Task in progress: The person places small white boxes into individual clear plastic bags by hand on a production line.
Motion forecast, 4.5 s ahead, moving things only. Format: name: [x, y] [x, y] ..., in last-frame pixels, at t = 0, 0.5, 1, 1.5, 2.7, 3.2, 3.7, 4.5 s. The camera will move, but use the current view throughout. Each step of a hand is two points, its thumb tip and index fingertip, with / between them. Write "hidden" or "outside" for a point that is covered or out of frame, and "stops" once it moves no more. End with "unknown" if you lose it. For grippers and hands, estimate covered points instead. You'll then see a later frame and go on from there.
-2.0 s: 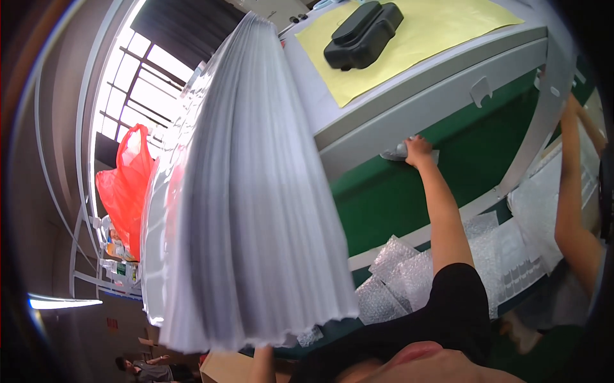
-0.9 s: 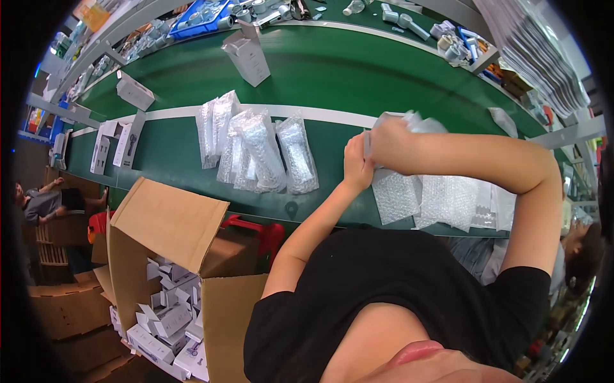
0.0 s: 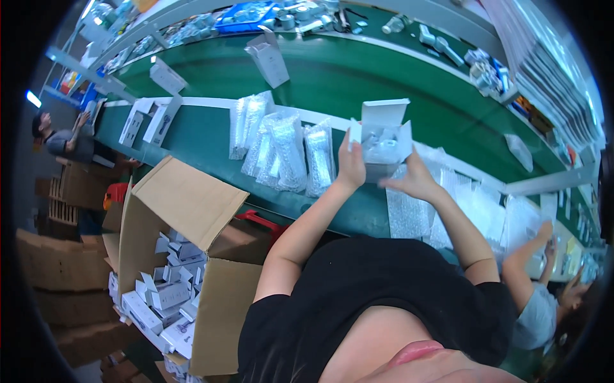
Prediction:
small white product box: [384, 144] [394, 90] [354, 83] stops
small white product box: hidden hidden [181, 242] [141, 256] [389, 139] [341, 135] [378, 115] [352, 173]
bubble-wrapped product: [519, 151] [519, 151] [519, 151] [519, 151] [519, 151] [519, 151] [519, 151] [486, 123]
left hand: [357, 142]/[360, 123] [158, 201]/[148, 201] [178, 234]/[177, 238] [120, 234]/[121, 234] [392, 154]/[373, 109] [414, 171]/[405, 118] [422, 189]/[432, 147] [338, 115]/[339, 126]
right hand: [385, 174]/[397, 138] [396, 94]/[409, 79] [391, 137]/[398, 121] [222, 233]/[173, 169] [385, 174]/[401, 132] [396, 157]/[386, 142] [411, 164]/[401, 150] [475, 126]/[480, 117]

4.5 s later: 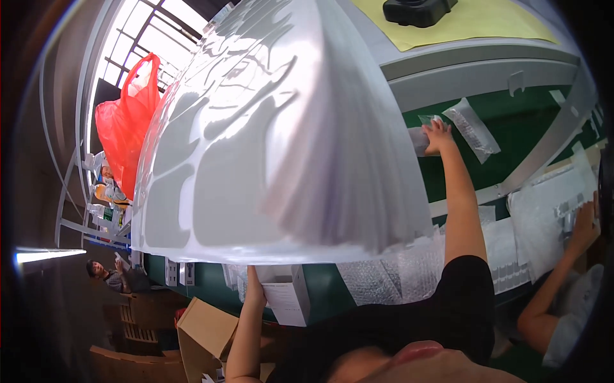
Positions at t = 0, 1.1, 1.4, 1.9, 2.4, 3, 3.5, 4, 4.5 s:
small white product box: [285, 292] [307, 282] [288, 281] [295, 272] [285, 288] [295, 281] [299, 285] [266, 194] [245, 203]
bubble-wrapped product: [420, 140] [278, 296] [263, 298] hidden hidden hidden hidden hidden hidden
clear bag of accessories: [432, 123] [310, 243] [253, 272] [284, 293] [294, 299] [302, 286] hidden hidden hidden
left hand: [244, 261]/[265, 257] [295, 280]/[301, 258] [287, 293]/[283, 272] [313, 294]/[306, 280] [299, 299]/[296, 296] [305, 295]/[301, 294] [315, 298]/[287, 278] [285, 211]/[264, 206] [223, 250]/[210, 247]
right hand: [429, 138]/[427, 124] [310, 274]/[304, 269] [258, 278]/[247, 267] [287, 286]/[278, 277] [293, 289]/[285, 282] [313, 285]/[300, 272] [320, 295]/[307, 276] [345, 246]/[340, 230] [349, 246]/[343, 237]

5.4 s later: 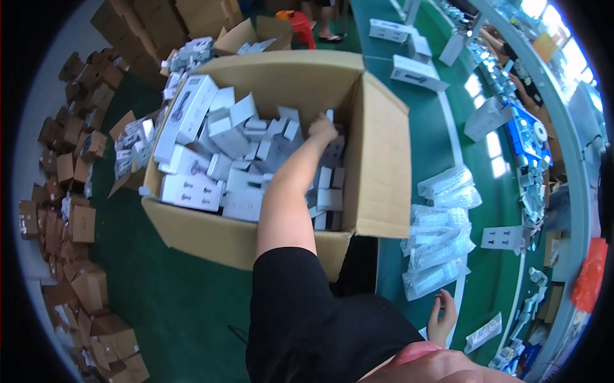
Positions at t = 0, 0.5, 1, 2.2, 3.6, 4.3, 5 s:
small white product box: [331, 146] [366, 115] [488, 314] [497, 310] [445, 334] [454, 331] [449, 332]
bubble-wrapped product: [484, 332] [484, 332] [484, 332] [484, 332] [459, 350] hidden hidden
clear bag of accessories: hidden hidden hidden [470, 327] [481, 361] [449, 359] [442, 335]
left hand: [331, 131]/[319, 117] [353, 51]/[355, 43] [521, 310]/[534, 284] [496, 303]/[509, 287] [442, 339]/[456, 330] [434, 341]/[446, 334] [429, 328]/[436, 328]
right hand: [437, 303]/[441, 294] [447, 288]/[466, 269] [446, 327]/[496, 306] [475, 325]/[478, 320] [450, 368]/[453, 364] [455, 356]/[459, 344] [439, 344]/[445, 335]

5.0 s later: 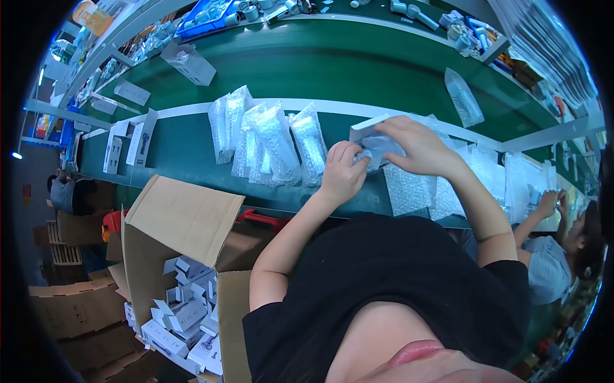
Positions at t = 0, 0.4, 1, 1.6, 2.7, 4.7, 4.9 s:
small white product box: [372, 144] [369, 149] [335, 46] [244, 73] stops
small white product box: hidden hidden hidden hidden [113, 268] [322, 189] [329, 187]
bubble-wrapped product: [463, 98] [463, 98] [408, 130] [374, 151] [272, 225] [380, 133] [392, 121]
clear bag of accessories: [378, 150] [364, 158] hidden hidden hidden hidden hidden
left hand: [366, 165]/[367, 158] [374, 172]/[351, 144] [338, 58]/[314, 50] [144, 248]/[136, 252] [143, 285]/[141, 293] [296, 183]/[298, 162] [307, 179]/[307, 162]
right hand: [390, 155]/[380, 145] [426, 118]/[420, 106] [437, 114]/[438, 106] [384, 123]/[384, 104] [209, 264]/[158, 200] [396, 147]/[398, 128] [414, 130]/[408, 117]

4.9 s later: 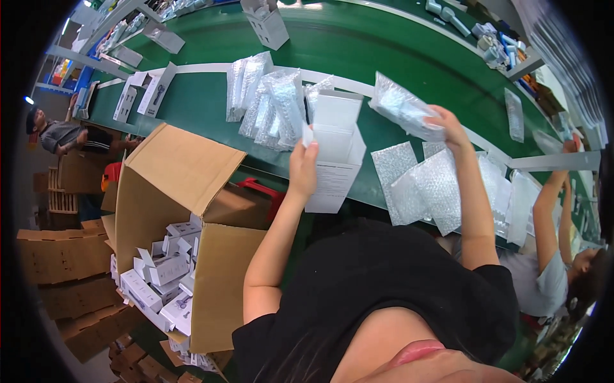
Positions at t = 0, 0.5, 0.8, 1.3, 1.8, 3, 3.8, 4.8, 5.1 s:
small white product box: [332, 158] [388, 159] [379, 121] [380, 111] [407, 97] [378, 106] [383, 119] [365, 2] outside
bubble-wrapped product: [407, 108] [411, 127] [392, 115] [389, 133] hidden hidden hidden hidden hidden
bubble-wrapped product: [514, 115] [514, 115] [514, 115] [514, 115] [514, 115] [514, 115] [514, 115] [454, 72] [443, 67]
clear bag of accessories: hidden hidden hidden [449, 91] [401, 151] [375, 129] [374, 142] hidden hidden
left hand: [311, 145]/[314, 130] [382, 133]/[387, 114] [379, 132]/[374, 107] [380, 149]/[367, 116] [384, 139]/[385, 118] [387, 152]/[388, 145] [382, 163]/[359, 126] [340, 30]/[312, 25] [345, 44]/[322, 36]
right hand: [427, 121]/[422, 108] [452, 129]/[435, 118] [414, 121]/[404, 111] [458, 89]/[443, 63] [418, 135]/[393, 117] [390, 131]/[386, 119] [386, 155]/[385, 137] [483, 80]/[474, 70] [432, 83]/[420, 78]

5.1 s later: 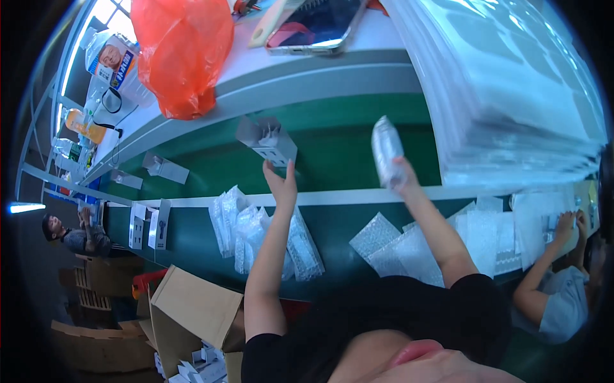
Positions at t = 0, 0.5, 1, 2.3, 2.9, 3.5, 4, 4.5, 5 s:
small white product box: hidden hidden hidden hidden hidden [221, 350] [175, 359] [236, 316] [309, 280]
bubble-wrapped product: [387, 151] [342, 241] [342, 241] [342, 241] [342, 241] [342, 241] [342, 241] hidden hidden
bubble-wrapped product: hidden hidden [444, 167] [375, 243] [375, 243] hidden hidden hidden hidden
bubble-wrapped product: hidden hidden hidden [480, 125] [399, 236] hidden hidden hidden hidden
left hand: [291, 165]/[268, 162] [400, 314]/[431, 278] outside/[501, 334] [310, 294]/[304, 292] [182, 332]/[181, 326] [216, 348]/[209, 348] [167, 365]/[167, 363] [176, 357]/[170, 337] [274, 269]/[283, 248]
right hand: [385, 167]/[375, 162] [381, 196]/[386, 181] [455, 139]/[443, 139] [459, 135]/[462, 133] [411, 240]/[419, 230] [321, 264]/[312, 243] [273, 303]/[252, 292] [253, 334]/[224, 285] [345, 275]/[330, 252]

